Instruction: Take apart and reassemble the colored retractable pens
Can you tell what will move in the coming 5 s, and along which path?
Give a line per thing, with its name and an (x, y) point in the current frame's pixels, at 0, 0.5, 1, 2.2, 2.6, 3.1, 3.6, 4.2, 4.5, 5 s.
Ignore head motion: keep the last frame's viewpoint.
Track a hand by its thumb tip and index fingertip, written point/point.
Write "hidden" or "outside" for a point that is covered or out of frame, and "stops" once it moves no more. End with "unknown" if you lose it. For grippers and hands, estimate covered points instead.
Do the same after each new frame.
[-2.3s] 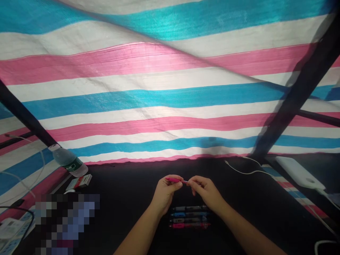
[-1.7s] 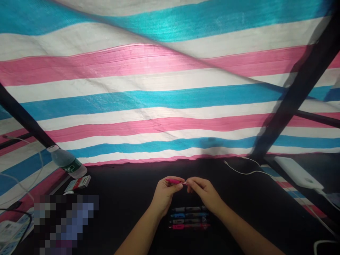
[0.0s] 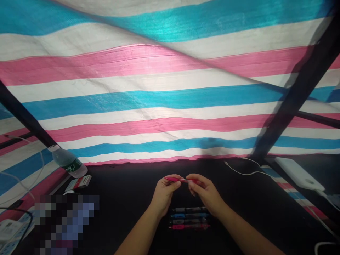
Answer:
red retractable pen: (184, 181) (209, 176) (211, 176) (210, 177) (190, 186) (185, 202) (188, 203) (188, 206) (187, 203) (184, 175)
black retractable pen: (189, 209) (189, 209) (189, 209) (189, 209) (189, 209) (189, 209) (189, 209) (188, 211) (187, 207) (184, 179)
blue retractable pen: (189, 215) (189, 215) (189, 215) (189, 215) (189, 215) (189, 215) (189, 215) (189, 216) (188, 212) (184, 182)
black retractable pen: (189, 221) (189, 221) (189, 221) (189, 221) (189, 221) (189, 221) (189, 221) (189, 222) (188, 216) (184, 185)
red retractable pen: (189, 227) (189, 227) (189, 227) (189, 227) (189, 227) (189, 227) (189, 227) (190, 228) (189, 220) (185, 187)
left hand: (183, 183)/(180, 177) (181, 183)/(179, 176) (181, 184)/(179, 177) (181, 181)/(181, 178) (184, 191)/(187, 189) (181, 201)/(181, 203) (187, 207)/(188, 198) (189, 232)/(191, 203) (188, 224)/(188, 199) (184, 189)/(183, 175)
right hand: (190, 183)/(186, 179) (223, 161)/(219, 174) (225, 162)/(226, 177) (222, 163)/(223, 178) (200, 175)/(199, 180) (192, 202)/(191, 204) (188, 203)/(186, 199) (195, 236)/(188, 203) (194, 223)/(187, 199) (187, 190)/(184, 175)

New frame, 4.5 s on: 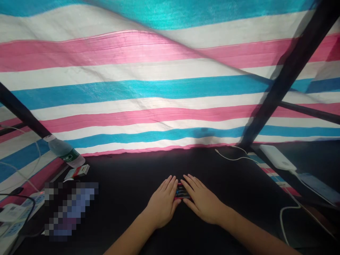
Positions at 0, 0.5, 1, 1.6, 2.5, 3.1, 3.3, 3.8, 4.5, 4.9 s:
red retractable pen: (180, 184) (178, 162) (177, 158) stops
black retractable pen: (180, 188) (178, 165) (177, 159) stops
blue retractable pen: (180, 191) (178, 168) (177, 161) stops
black retractable pen: (180, 195) (178, 170) (177, 163) stops
red retractable pen: (181, 198) (178, 172) (177, 164) (178, 167) (181, 169) stops
left hand: (180, 201)/(181, 181) (178, 174)/(177, 162) (176, 163)/(176, 152) (166, 163)/(170, 161) (175, 170)/(176, 168) (172, 166)/(174, 174) (172, 166)/(172, 176) (175, 170)/(175, 176) (180, 175)/(179, 171) (179, 174)/(179, 172)
right hand: (185, 200)/(180, 181) (180, 174)/(177, 162) (179, 166)/(178, 152) (185, 169)/(185, 165) (186, 168)/(185, 174) (185, 169)/(184, 174) (185, 169)/(184, 173) (185, 170)/(185, 173) (185, 171)/(182, 170) (185, 171)/(182, 170)

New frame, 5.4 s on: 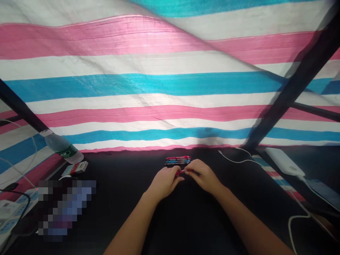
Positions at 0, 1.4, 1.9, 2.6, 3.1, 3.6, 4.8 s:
red retractable pen: (182, 172) (188, 168) (189, 168) (185, 169) (184, 167) stops
left hand: (182, 177)/(181, 172) (185, 171)/(185, 173) (184, 171)/(184, 173) (182, 167)/(181, 169) stops
right hand: (187, 172)/(184, 172) (187, 170)/(186, 170) (190, 165)/(189, 168) (187, 166)/(186, 170) (187, 166)/(186, 169) (187, 165)/(188, 170) (192, 160)/(192, 164)

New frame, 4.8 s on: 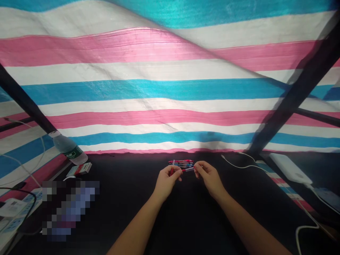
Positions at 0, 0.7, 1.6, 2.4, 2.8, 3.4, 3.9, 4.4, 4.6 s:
red retractable pen: (186, 170) (184, 176) (183, 176) (183, 175) (181, 174) (183, 177) (183, 178) (186, 179) (187, 178)
left hand: (183, 170)/(181, 172) (186, 174)/(183, 172) (185, 177)/(181, 172) (183, 174)/(184, 172) (177, 168)/(178, 165) (172, 163)/(173, 164) (183, 171)/(183, 173) (174, 164)/(174, 162) (174, 165)/(174, 162)
right hand: (195, 164)/(194, 168) (185, 181)/(182, 178) (185, 180)/(183, 183) (181, 188)/(182, 193) (181, 187)/(183, 192) (182, 187)/(184, 192) (183, 187)/(190, 193) (183, 181)/(182, 180) (185, 178)/(183, 179)

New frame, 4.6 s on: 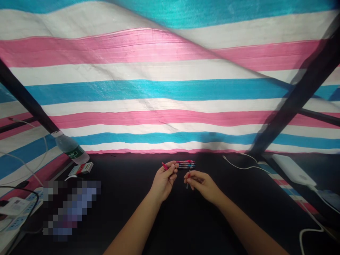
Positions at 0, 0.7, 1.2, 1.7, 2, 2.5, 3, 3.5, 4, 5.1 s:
red retractable pen: (188, 179) (187, 177) (185, 177) (185, 176) (185, 176) (183, 176) (181, 179) (182, 180) (186, 179) (183, 174)
left hand: (175, 165)/(175, 162) (180, 168)/(180, 166) (182, 169)/(181, 166) (187, 174)/(188, 173) (186, 174)/(187, 177) (167, 160)/(181, 165) (168, 159)/(182, 167) (178, 165)/(186, 173) (186, 172)/(191, 181) (181, 167)/(184, 173)
right hand: (186, 179)/(184, 180) (186, 179)/(187, 187) (185, 179)/(185, 185) (185, 179)/(183, 184) (184, 180)/(187, 187) (184, 181)/(183, 186) (182, 184)/(181, 187) (183, 184)/(184, 183) (185, 183)/(192, 180) (186, 176)/(186, 171)

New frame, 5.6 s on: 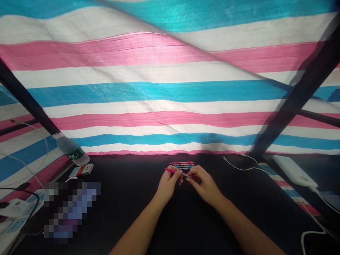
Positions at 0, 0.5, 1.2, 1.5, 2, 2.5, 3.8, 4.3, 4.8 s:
red retractable pen: (183, 175) (185, 173) (185, 174) (185, 175) (185, 175) (186, 175) (207, 174) stops
left hand: (182, 170)/(181, 173) (183, 173)/(180, 168) (185, 174)/(183, 170) (184, 173)/(181, 169) (185, 175)/(184, 171) (184, 173)/(182, 169) (182, 177)/(181, 170) stops
right hand: (189, 177)/(189, 178) (190, 176)/(189, 177) (188, 175)/(186, 181) (187, 177)/(188, 179) (189, 176)/(185, 184) (187, 178)/(185, 177) (222, 160)/(223, 174) (221, 161)/(224, 174) (220, 163)/(224, 174)

